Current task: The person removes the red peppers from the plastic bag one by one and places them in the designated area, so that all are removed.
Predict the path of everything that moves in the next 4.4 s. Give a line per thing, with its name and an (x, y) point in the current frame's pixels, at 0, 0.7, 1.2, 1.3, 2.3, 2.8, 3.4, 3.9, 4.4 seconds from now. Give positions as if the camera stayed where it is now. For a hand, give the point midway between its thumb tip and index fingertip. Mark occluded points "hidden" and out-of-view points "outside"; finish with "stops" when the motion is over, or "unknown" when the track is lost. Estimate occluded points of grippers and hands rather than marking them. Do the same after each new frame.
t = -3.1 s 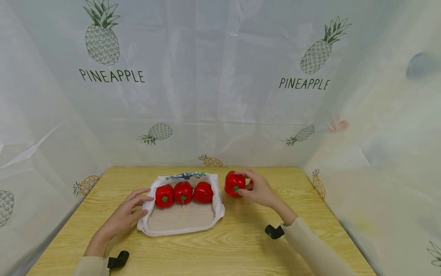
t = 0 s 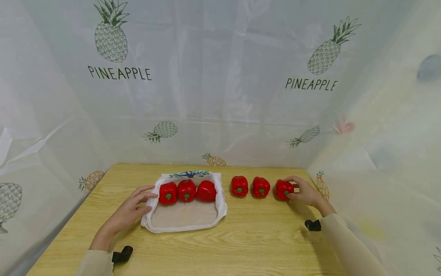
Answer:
right hand: (288, 190) (291, 187) (273, 178) (269, 178) (208, 187) (203, 188) (203, 191) (202, 192) (201, 196)

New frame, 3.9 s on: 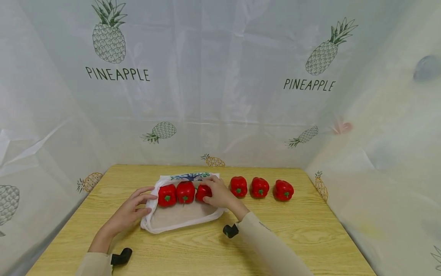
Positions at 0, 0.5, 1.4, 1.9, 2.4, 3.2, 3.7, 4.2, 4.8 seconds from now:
red bell pepper: (204, 193) (205, 195) (205, 199) (205, 201) (205, 202) (205, 201) (219, 193) (233, 191) (241, 196)
right hand: (201, 193) (200, 197) (203, 200) (202, 202) (203, 204) (203, 201) (218, 195) (233, 191) (242, 197)

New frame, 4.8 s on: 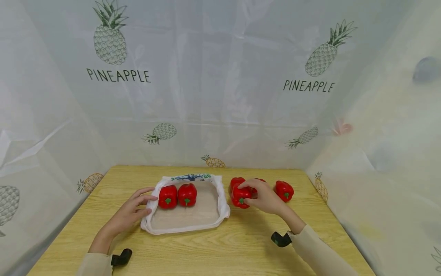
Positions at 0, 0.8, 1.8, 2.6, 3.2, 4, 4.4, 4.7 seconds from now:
red bell pepper: (241, 196) (241, 204) (242, 210) stops
right hand: (242, 198) (244, 206) (244, 211) (244, 212) (244, 208) (223, 193) (209, 191) (203, 189)

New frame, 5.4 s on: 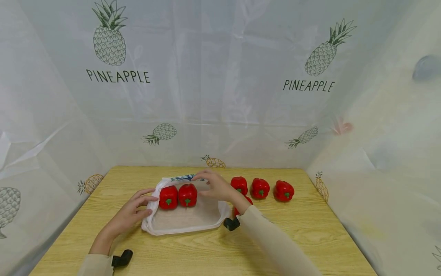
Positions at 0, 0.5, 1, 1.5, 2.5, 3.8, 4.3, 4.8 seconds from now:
red bell pepper: (187, 195) (187, 195) (187, 196) (188, 197) (188, 198) (191, 200) (201, 198) (223, 192)
right hand: (194, 189) (191, 192) (188, 197) (186, 199) (186, 200) (189, 202) (199, 199) (223, 193)

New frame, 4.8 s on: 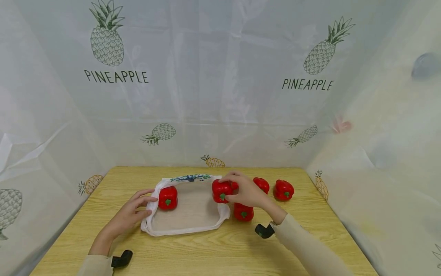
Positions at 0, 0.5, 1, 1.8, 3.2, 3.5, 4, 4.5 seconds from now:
red bell pepper: (222, 192) (246, 190) (262, 195) (269, 204) (268, 209) stops
right hand: (223, 193) (249, 191) (266, 197) (273, 206) (271, 213) (272, 213) (267, 203) (232, 195)

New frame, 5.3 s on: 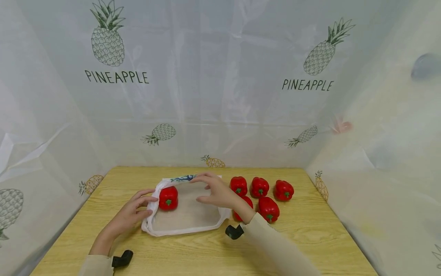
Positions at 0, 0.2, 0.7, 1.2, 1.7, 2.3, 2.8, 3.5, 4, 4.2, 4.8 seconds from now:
red bell pepper: (168, 199) (168, 199) (168, 199) (168, 199) (168, 199) (169, 200) (172, 202) (184, 199) (193, 198) (200, 197) (227, 195)
right hand: (192, 193) (185, 194) (174, 197) (169, 201) (166, 200) (165, 199) (170, 201) (182, 200) (194, 199) (201, 198) (228, 197)

